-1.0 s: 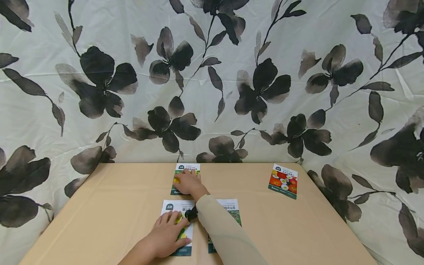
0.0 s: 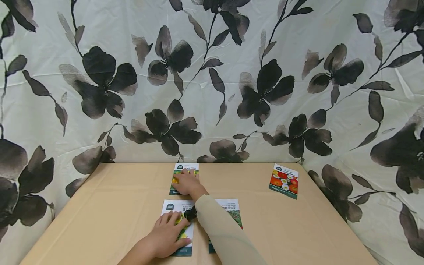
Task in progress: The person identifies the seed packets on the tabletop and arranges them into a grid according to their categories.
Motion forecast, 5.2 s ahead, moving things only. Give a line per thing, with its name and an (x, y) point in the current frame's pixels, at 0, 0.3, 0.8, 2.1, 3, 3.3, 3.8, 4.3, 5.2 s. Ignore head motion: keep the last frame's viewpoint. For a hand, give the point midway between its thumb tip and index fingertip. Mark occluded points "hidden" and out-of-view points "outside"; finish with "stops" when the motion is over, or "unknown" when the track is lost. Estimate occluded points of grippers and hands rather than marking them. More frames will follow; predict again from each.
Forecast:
right hand: (170, 181) (170, 181) (170, 182) (169, 183) (169, 184) (169, 184) (170, 183) (176, 180) (206, 178)

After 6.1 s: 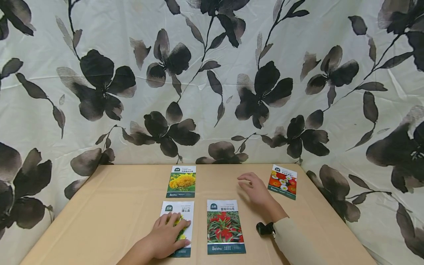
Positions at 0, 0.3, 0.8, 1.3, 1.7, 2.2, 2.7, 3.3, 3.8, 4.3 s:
right hand: (237, 182) (247, 182) (260, 181) (270, 181) (273, 179) (274, 177) (272, 175) (271, 175) (272, 177) (273, 181)

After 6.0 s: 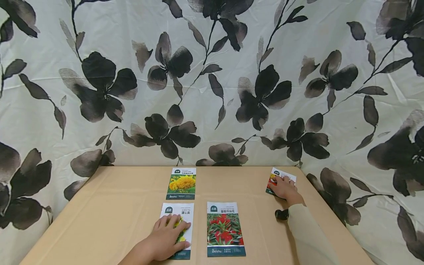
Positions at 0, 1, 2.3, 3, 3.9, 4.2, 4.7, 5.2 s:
multicolored daisy seed packet: (282, 185) (280, 184) (276, 185) (274, 184) (270, 185) (267, 184) (263, 184) (260, 185)
right hand: (272, 183) (270, 182) (266, 184) (263, 184) (259, 185) (257, 185) (252, 186) (249, 186)

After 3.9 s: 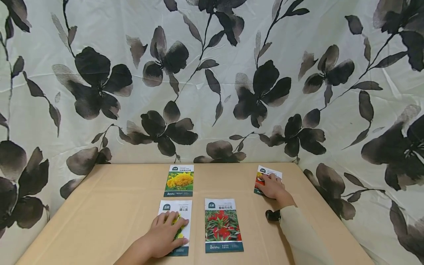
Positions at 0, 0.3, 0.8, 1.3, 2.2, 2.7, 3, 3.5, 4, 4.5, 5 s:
multicolored daisy seed packet: (268, 182) (265, 182) (261, 182) (258, 182) (252, 182) (248, 181) (247, 184) (243, 183) (240, 183) (237, 180) (235, 177)
right hand: (258, 182) (255, 182) (251, 183) (247, 183) (240, 183) (237, 183) (235, 184) (232, 184) (229, 184) (226, 181) (224, 179)

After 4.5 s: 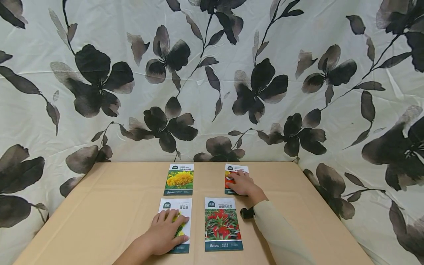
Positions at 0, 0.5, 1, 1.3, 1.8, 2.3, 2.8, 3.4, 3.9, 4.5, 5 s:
multicolored daisy seed packet: (237, 180) (234, 177) (232, 176) (230, 176) (226, 176) (224, 176) (221, 176) (218, 176) stops
right hand: (226, 181) (223, 178) (220, 178) (218, 178) (216, 179) (213, 179) (210, 179) (207, 179) (205, 179) stops

